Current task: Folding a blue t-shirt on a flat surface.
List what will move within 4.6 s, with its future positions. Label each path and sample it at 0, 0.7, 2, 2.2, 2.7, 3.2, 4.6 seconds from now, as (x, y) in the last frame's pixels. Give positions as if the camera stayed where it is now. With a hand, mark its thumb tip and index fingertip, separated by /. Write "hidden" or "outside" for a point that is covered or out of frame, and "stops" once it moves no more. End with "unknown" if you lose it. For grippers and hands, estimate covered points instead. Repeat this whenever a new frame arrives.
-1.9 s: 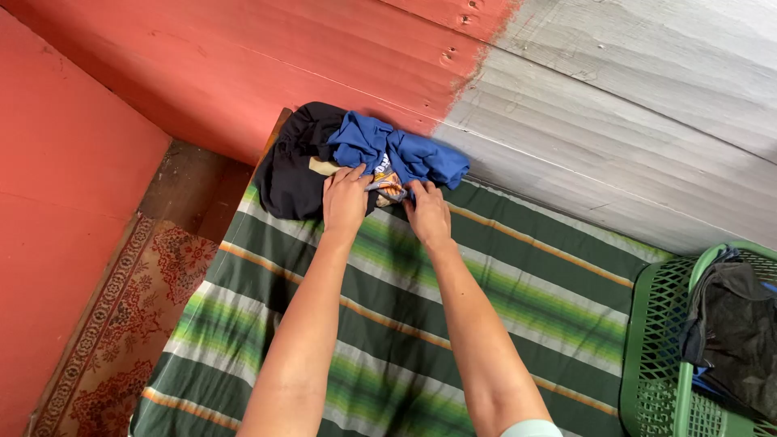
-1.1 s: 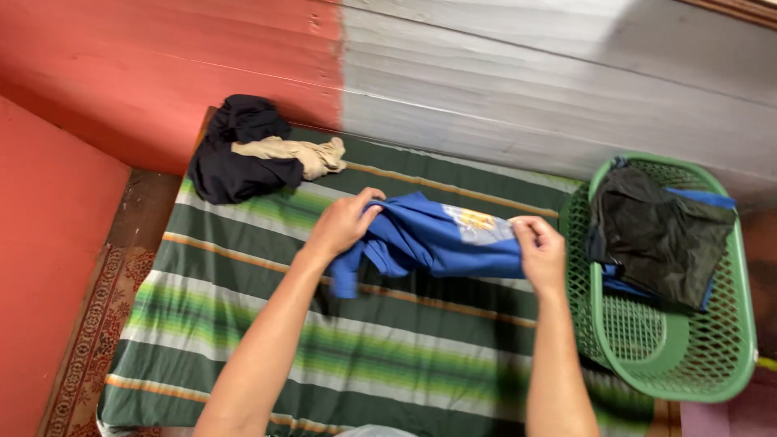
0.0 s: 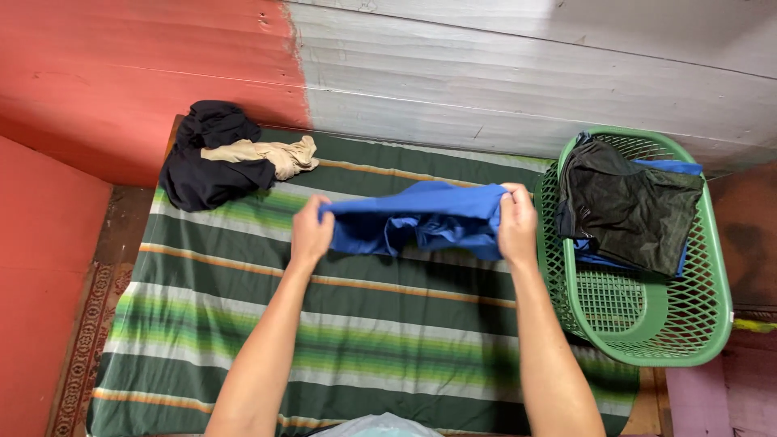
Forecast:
blue t-shirt with printed graphic: (415, 218) (403, 230) (397, 200) (400, 207) (398, 225) (395, 223) (387, 217)
left hand: (328, 212)/(327, 203) (336, 239)/(314, 204) (282, 251)/(299, 222) (284, 272)/(300, 246) (306, 241)/(282, 215) (280, 208)/(275, 208) (269, 137)/(267, 146)
right hand: (496, 198)/(495, 192) (449, 259)/(461, 221) (492, 271)/(474, 248) (494, 282)/(484, 264) (485, 271)/(495, 252) (525, 239)/(533, 244) (529, 216)/(538, 213)

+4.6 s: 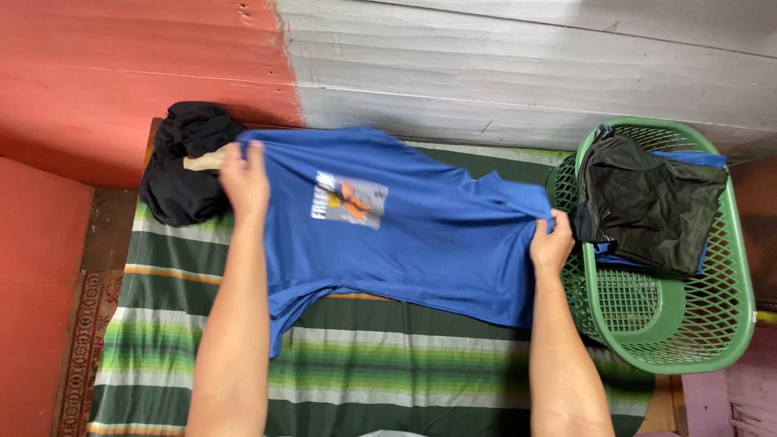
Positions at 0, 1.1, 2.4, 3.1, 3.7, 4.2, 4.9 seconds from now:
blue t-shirt with printed graphic: (388, 225) (384, 221) (384, 225) (385, 221) (381, 234) (377, 236) (375, 232)
left hand: (256, 143)/(255, 152) (271, 259)/(234, 251) (293, 245)/(297, 232) (277, 269)/(257, 261) (260, 292)/(240, 282) (246, 266)/(235, 265) (284, 249)/(279, 228)
right hand: (537, 218)/(546, 214) (511, 268)/(543, 255) (459, 311)/(453, 279) (499, 293)/(494, 285) (513, 309)/(500, 299) (508, 294)/(501, 290) (394, 287)/(400, 274)

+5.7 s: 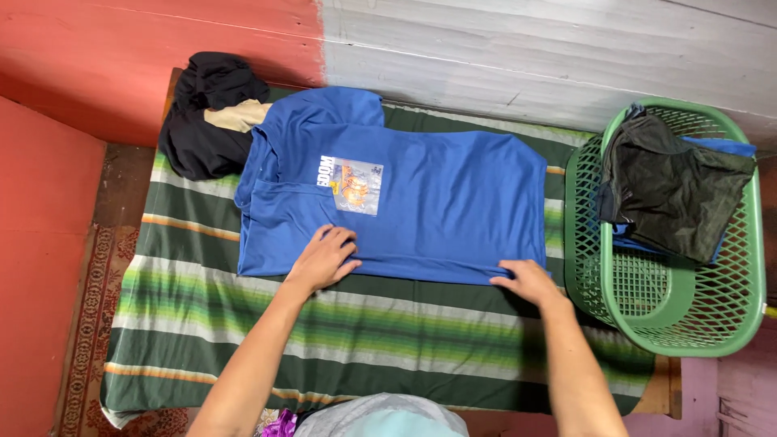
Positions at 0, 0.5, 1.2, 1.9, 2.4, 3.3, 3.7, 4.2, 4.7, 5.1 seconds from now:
blue t-shirt with printed graphic: (391, 198) (397, 202) (394, 200) (387, 198) (386, 200) (381, 155) (392, 211) (394, 213) (393, 193) (416, 164)
left hand: (355, 258)/(353, 245) (324, 227)/(312, 210) (264, 225)/(235, 210) (260, 227)/(251, 206) (272, 223)/(257, 202) (267, 112)/(247, 76) (258, 258)/(271, 250) (306, 201)/(296, 200) (249, 165)/(234, 153) (240, 135)/(233, 106)
right hand: (488, 282)/(495, 265) (504, 259)/(503, 242) (418, 239)/(420, 228) (344, 231)/(337, 215) (370, 239)/(365, 230) (498, 172)/(503, 171) (468, 285)/(463, 281) (510, 218)/(548, 210) (559, 178)/(597, 150) (637, 168)/(651, 155)

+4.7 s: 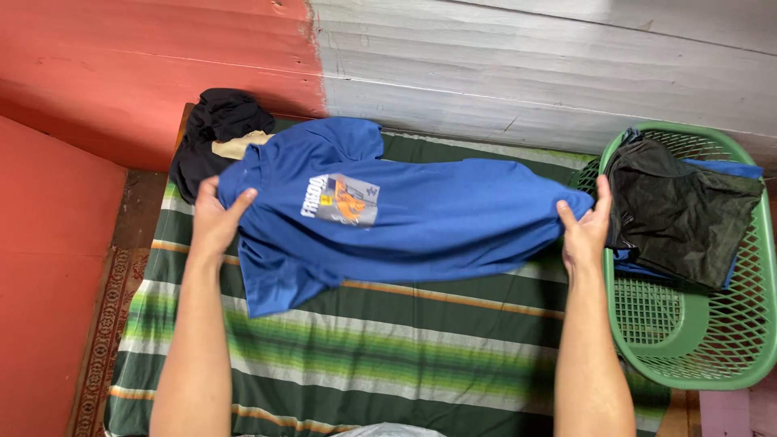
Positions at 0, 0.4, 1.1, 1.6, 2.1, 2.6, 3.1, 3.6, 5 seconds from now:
blue t-shirt with printed graphic: (395, 218) (415, 192) (435, 112) (394, 191) (390, 227) (390, 241) (393, 252) (391, 250) (394, 199)
left hand: (256, 193)/(242, 181) (247, 165)/(241, 139) (221, 97)/(220, 83) (269, 247)/(262, 238) (271, 255)/(232, 232) (263, 272)/(252, 264) (274, 256)/(251, 240) (240, 245)/(231, 243) (262, 223)/(254, 213)
right hand: (560, 203)/(598, 175) (638, 194)/(653, 180) (709, 169)/(725, 163) (538, 271)/(540, 266) (527, 288)/(542, 281) (532, 310)/(551, 290) (533, 282)/(545, 285) (549, 289)/(556, 290) (543, 249)/(571, 230)

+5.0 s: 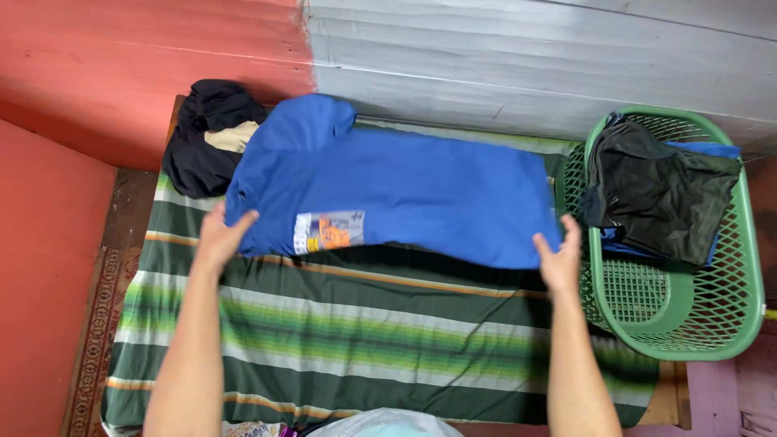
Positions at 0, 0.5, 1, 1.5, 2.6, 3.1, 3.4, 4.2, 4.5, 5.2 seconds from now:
blue t-shirt with printed graphic: (388, 188) (377, 226) (385, 235) (378, 232) (376, 232) (380, 221) (381, 223) (383, 231) stops
left hand: (256, 214)/(248, 204) (246, 244)/(232, 234) (386, 232)/(385, 208) (399, 210)/(395, 184) (397, 200)/(388, 188) (413, 205)/(410, 195) (409, 260)/(407, 251) (396, 275)/(393, 272) (378, 286)/(375, 281) (236, 252)/(229, 259)
right hand: (536, 235)/(563, 215) (519, 283)/(531, 257) (463, 230)/(474, 204) (522, 205)/(537, 196) (512, 206)/(522, 200) (520, 219)/(535, 219) (536, 219)/(541, 222) (531, 259)/(539, 260) (531, 264)/(548, 252) (433, 242)/(450, 214)

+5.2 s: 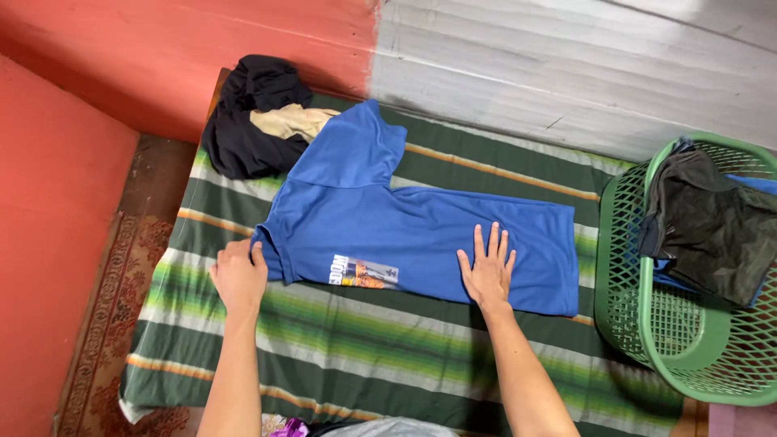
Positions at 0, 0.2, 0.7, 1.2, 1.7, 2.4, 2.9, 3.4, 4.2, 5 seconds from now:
left hand: (259, 242)/(252, 249) (293, 193)/(273, 181) (330, 155)/(314, 131) (354, 206)/(359, 198) (369, 205)/(359, 171) (330, 96)/(326, 86) (354, 152)/(362, 147) (342, 215)/(334, 197) (293, 221)/(271, 217) (277, 237)/(266, 234)
right hand: (459, 251)/(480, 224) (452, 236)/(472, 210) (441, 224)/(453, 189) (463, 214)/(467, 203) (462, 212)/(467, 201) (465, 212)/(469, 200) (464, 212)/(470, 200) (463, 225)/(467, 207) (551, 282)/(564, 288) (559, 306)/(574, 301)

